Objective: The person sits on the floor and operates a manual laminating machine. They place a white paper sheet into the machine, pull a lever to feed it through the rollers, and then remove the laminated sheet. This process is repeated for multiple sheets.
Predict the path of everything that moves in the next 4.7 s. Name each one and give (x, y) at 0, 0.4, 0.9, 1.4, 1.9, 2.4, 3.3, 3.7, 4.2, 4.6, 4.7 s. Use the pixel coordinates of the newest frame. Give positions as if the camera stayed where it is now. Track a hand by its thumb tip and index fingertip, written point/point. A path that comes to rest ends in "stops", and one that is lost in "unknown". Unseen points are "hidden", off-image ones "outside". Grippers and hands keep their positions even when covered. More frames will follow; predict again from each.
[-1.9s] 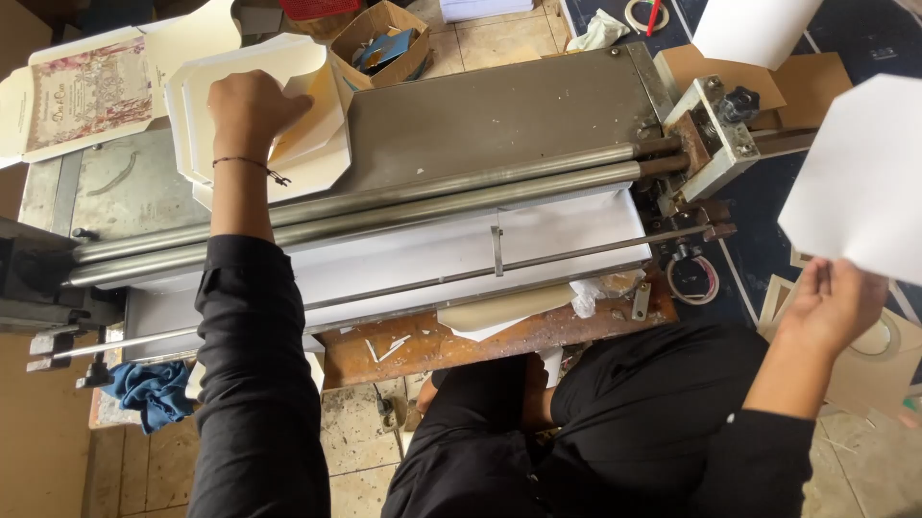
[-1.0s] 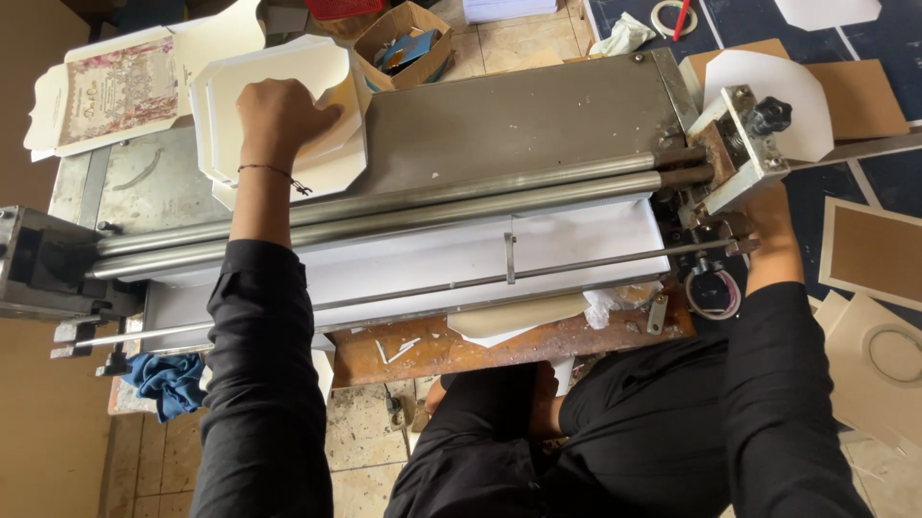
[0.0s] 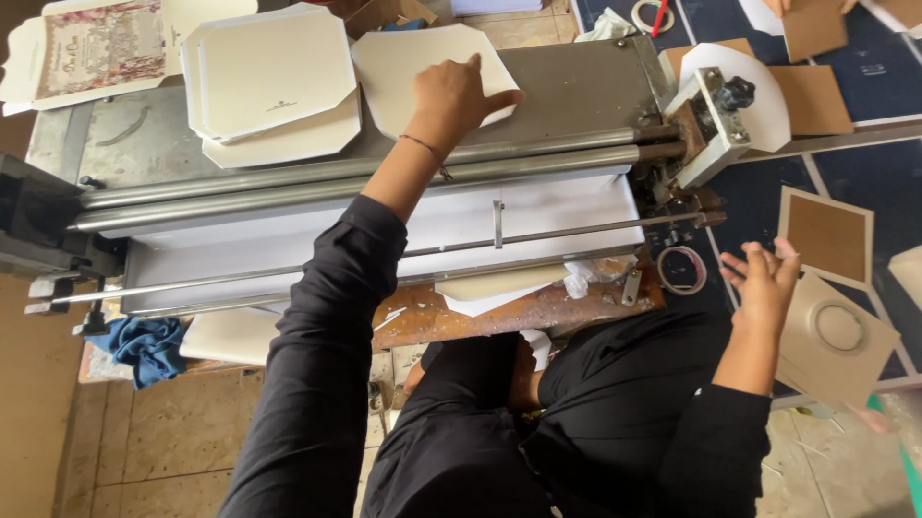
cream and white octagonal paper sheet: (432, 79) (463, 89) (489, 130) (509, 213) (559, 256) (783, 198) (824, 200) (822, 202) (803, 200) (784, 195) (781, 195)
cream and white octagonal paper sheet: (274, 72) (274, 72) (274, 72) (274, 72) (290, 86) (311, 76) (472, 62) stops
left hand: (524, 95)/(468, 79) (463, 109)/(438, 84) (473, 127)/(471, 104) (405, 94)/(400, 81) (370, 114)/(327, 105) (346, 77)/(344, 79) (469, 109)/(462, 59) (473, 107)/(472, 63) stops
right hand: (754, 246)/(777, 237) (759, 252)/(779, 243) (742, 250)/(752, 236) (534, 250)/(536, 252) (669, 262)/(651, 268) (779, 262)/(795, 268) (772, 271)/(787, 277) (766, 274)/(786, 271) (769, 271)/(783, 276) (763, 273)/(778, 278) (762, 274)/(776, 279)

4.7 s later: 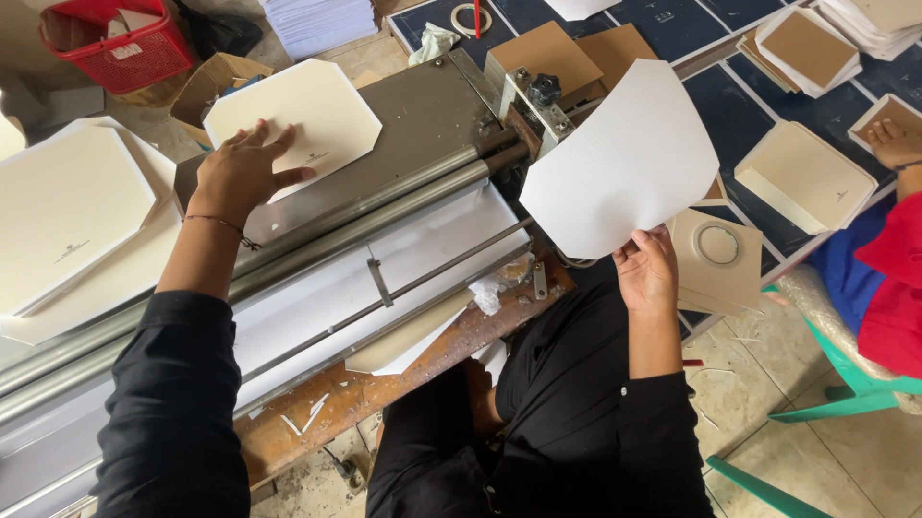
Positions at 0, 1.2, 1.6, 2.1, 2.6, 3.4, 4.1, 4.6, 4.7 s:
cream and white octagonal paper sheet: (622, 163) (655, 149) (651, 160) (582, 2) (528, 46) stops
cream and white octagonal paper sheet: (292, 129) (290, 130) (289, 130) (289, 128) (290, 129) (321, 174) (374, 301) (446, 313) (517, 246)
cream and white octagonal paper sheet: (55, 219) (55, 219) (55, 219) (55, 219) (55, 219) (55, 219) (58, 217) (87, 206) (153, 198)
left hand: (318, 169)/(295, 129) (318, 170)/(293, 131) (319, 174)/(295, 132) (321, 172)/(294, 131) (321, 171)/(295, 130) (333, 197)/(325, 188) (186, 203)/(106, 192) (142, 189)/(155, 198) (207, 189)/(216, 194)
right hand: (637, 234)/(649, 235) (660, 221)/(668, 227) (682, 168)/(688, 172) (618, 55)/(624, 50) (618, 141)/(628, 130) (508, 250)/(504, 226) (437, 330)/(438, 336) (574, 268)/(568, 271) (608, 259)/(620, 256)

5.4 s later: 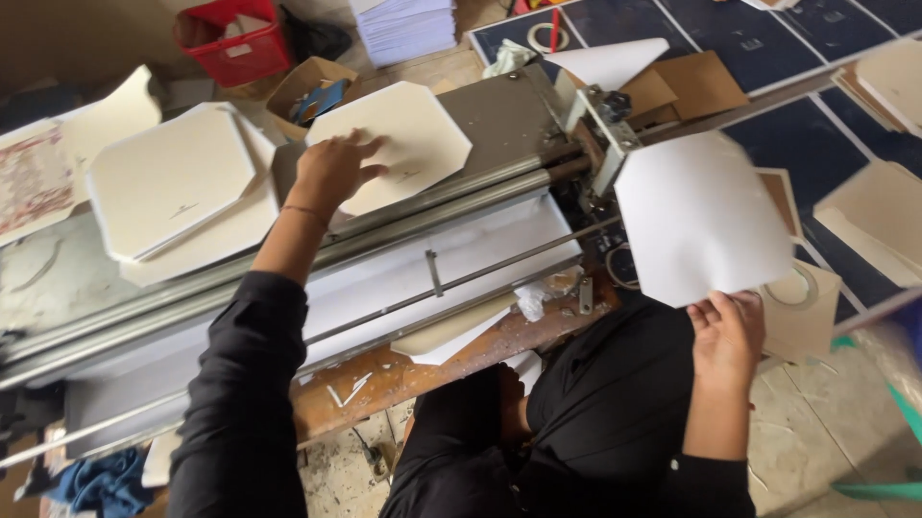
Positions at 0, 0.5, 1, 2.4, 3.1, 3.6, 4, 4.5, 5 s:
cream and white octagonal paper sheet: (703, 219) (716, 212) (712, 218) (697, 229) (719, 224) (764, 177) (666, 64) (586, 79) (586, 79)
cream and white octagonal paper sheet: (389, 147) (381, 150) (380, 148) (369, 148) (366, 145) (383, 149) (387, 150) (390, 149) (410, 182)
left hand: (386, 170)/(387, 138) (380, 170)/(381, 144) (382, 171)/(383, 139) (366, 178)/(372, 144) (367, 176)/(371, 142) (384, 173)/(384, 145) (387, 171)/(385, 144) (389, 172)/(387, 144) (398, 194)/(401, 188)
right hand: (713, 291)/(732, 303) (714, 293)/(731, 299) (717, 298)/(732, 301) (712, 300)/(732, 306) (732, 298)/(752, 305) (786, 196)/(805, 202) (709, 79)/(726, 67) (681, 200)/(700, 186) (605, 278)/(599, 261)

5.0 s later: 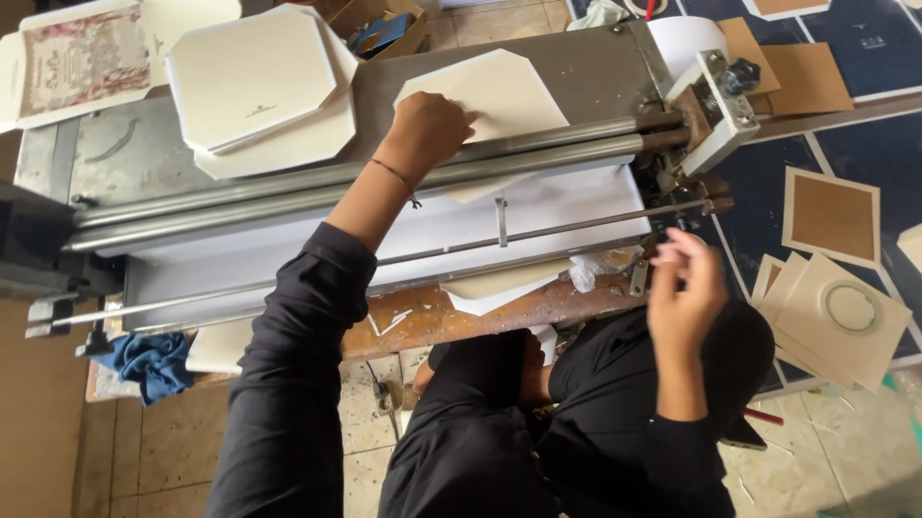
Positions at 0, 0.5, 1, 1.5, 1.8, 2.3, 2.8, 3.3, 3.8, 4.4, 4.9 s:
cream and white octagonal paper sheet: (481, 121) (508, 198) (540, 236) (824, 241) (892, 260) (884, 253) outside (804, 81) stops
cream and white octagonal paper sheet: (251, 78) (254, 81) (263, 91) (368, 73) (428, 61) (428, 70) (430, 62) (428, 66) (464, 94) (490, 190) (512, 251)
left hand: (468, 130)/(471, 125) (338, 80)/(313, 58) (356, 108)/(286, 111) (396, 79)/(406, 91) (478, 78)/(447, 86) (443, 110)/(438, 75) (446, 102)/(441, 67) (448, 101)/(442, 67) (479, 116)/(458, 123) (389, 100)/(367, 100) (354, 130)/(288, 76)
right hand: (677, 251)/(673, 233) (554, 241)/(544, 243) (651, 274)/(634, 281) (854, 338)/(862, 348) (878, 350)/(886, 358) (892, 284)/(899, 281) outside (772, 229)/(791, 213) (748, 256)/(751, 238) (543, 240)/(539, 234) (595, 286)/(585, 290)

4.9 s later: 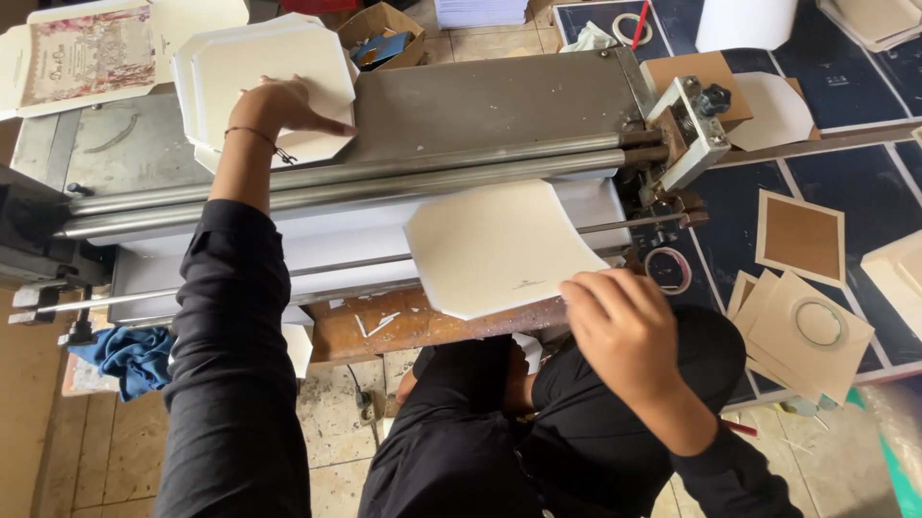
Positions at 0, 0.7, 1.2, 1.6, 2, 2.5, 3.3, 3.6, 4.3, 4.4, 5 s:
cream and white octagonal paper sheet: (501, 248) (773, 141) (830, 146) (791, 71) (689, 72) stops
cream and white octagonal paper sheet: (271, 89) (356, 83) (390, 99) (392, 100) (396, 99) (386, 41) (292, 95) (370, 33) (465, 99) (465, 108) (487, 193)
left hand: (354, 132)/(291, 79) (403, 84)/(405, 84) (439, 119)/(456, 118) (444, 130)/(436, 135) (447, 133)/(437, 136) (350, 59)/(359, 64) (289, 100)/(290, 108) (381, 61)/(399, 29) (464, 122)/(468, 89) (463, 126)/(469, 101) (360, 109)/(323, 63)
right hand: (578, 284)/(569, 287) (750, 257)/(760, 264) (824, 211)/(832, 216) (794, 117)/(801, 121) (717, 165)/(707, 163) (732, 256)/(745, 244) (699, 258)/(715, 242) (695, 257)/(716, 240) (706, 257)/(723, 237) (717, 254)/(731, 235) (522, 251)/(519, 236)

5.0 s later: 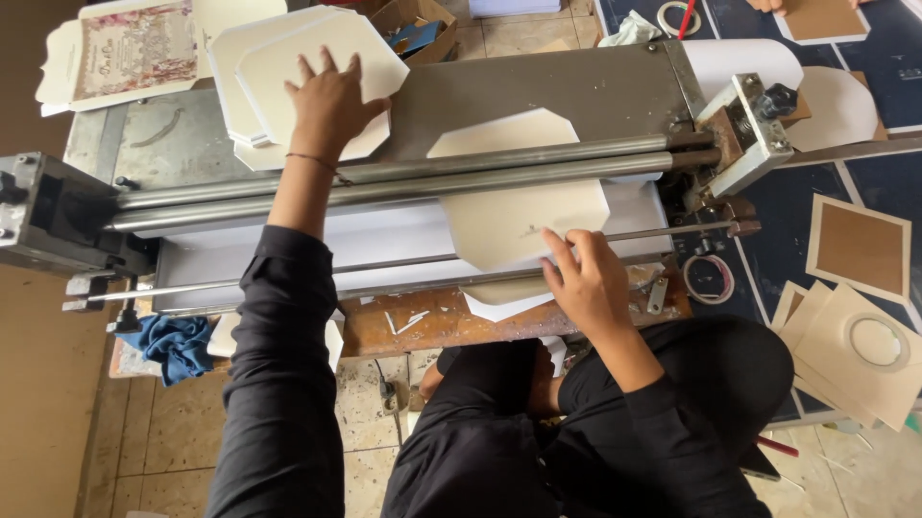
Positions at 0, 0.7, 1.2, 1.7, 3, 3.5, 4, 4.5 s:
cream and white octagonal paper sheet: (519, 190) (576, 262) (851, 215) (850, 208) (831, 229) stops
cream and white octagonal paper sheet: (320, 75) (356, 70) (512, 141) (526, 130) (519, 135) (511, 133) (506, 132) (501, 134)
left hand: (393, 102)/(358, 55) (351, 103)/(375, 78) (479, 200)/(535, 166) (504, 202)/(560, 159) (513, 197)/(548, 156) (498, 195)/(540, 156) (506, 198)/(533, 155) (519, 204)/(524, 152)
right hand: (553, 252)/(551, 236) (704, 276)/(686, 276) (811, 277)/(846, 260) (818, 285)/(834, 290) (818, 284)/(835, 281) stops

